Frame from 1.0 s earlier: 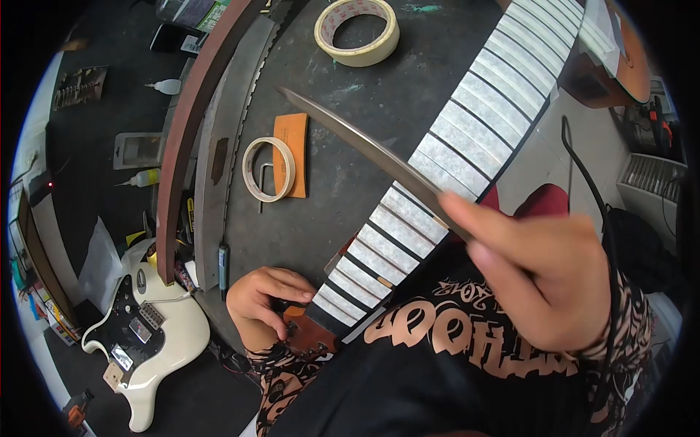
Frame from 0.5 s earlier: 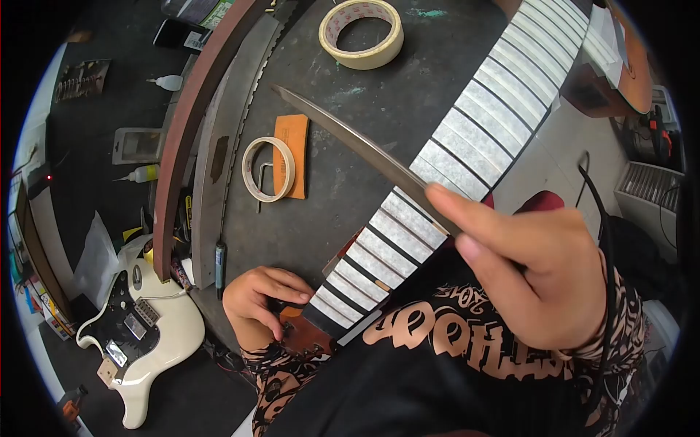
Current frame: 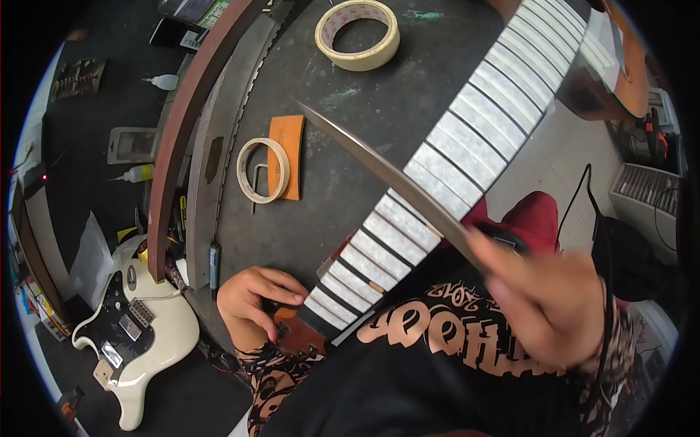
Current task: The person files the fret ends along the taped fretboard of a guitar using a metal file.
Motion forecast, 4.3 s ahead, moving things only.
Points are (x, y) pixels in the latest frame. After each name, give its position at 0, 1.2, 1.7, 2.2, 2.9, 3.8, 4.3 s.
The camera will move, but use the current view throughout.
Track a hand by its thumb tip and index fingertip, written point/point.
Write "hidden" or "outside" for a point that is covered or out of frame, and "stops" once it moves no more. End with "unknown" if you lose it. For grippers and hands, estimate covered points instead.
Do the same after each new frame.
long metal file with wooden handle: (413, 193) (610, 278) (634, 282) (609, 300) (527, 239) (503, 236) (519, 264)
left hand: (272, 340)/(299, 301) outside/(529, 419) outside outside (426, 259)/(415, 236) (456, 243)/(437, 226) (452, 243)/(440, 228)
right hand: (502, 284)/(472, 230) (616, 315)/(610, 272) (624, 320)/(629, 282) (605, 342)/(604, 296) (577, 319)/(567, 282) (550, 340)/(543, 307) (555, 349)/(551, 321)

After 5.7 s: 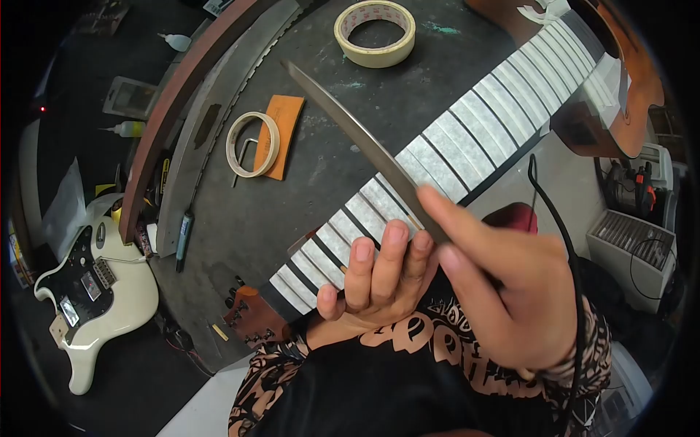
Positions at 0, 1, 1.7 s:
long metal file with wooden handle: (392, 172) (410, 192) (407, 189)
right hand: (461, 256)/(435, 191) (488, 302)/(468, 240) (485, 288)/(464, 227)

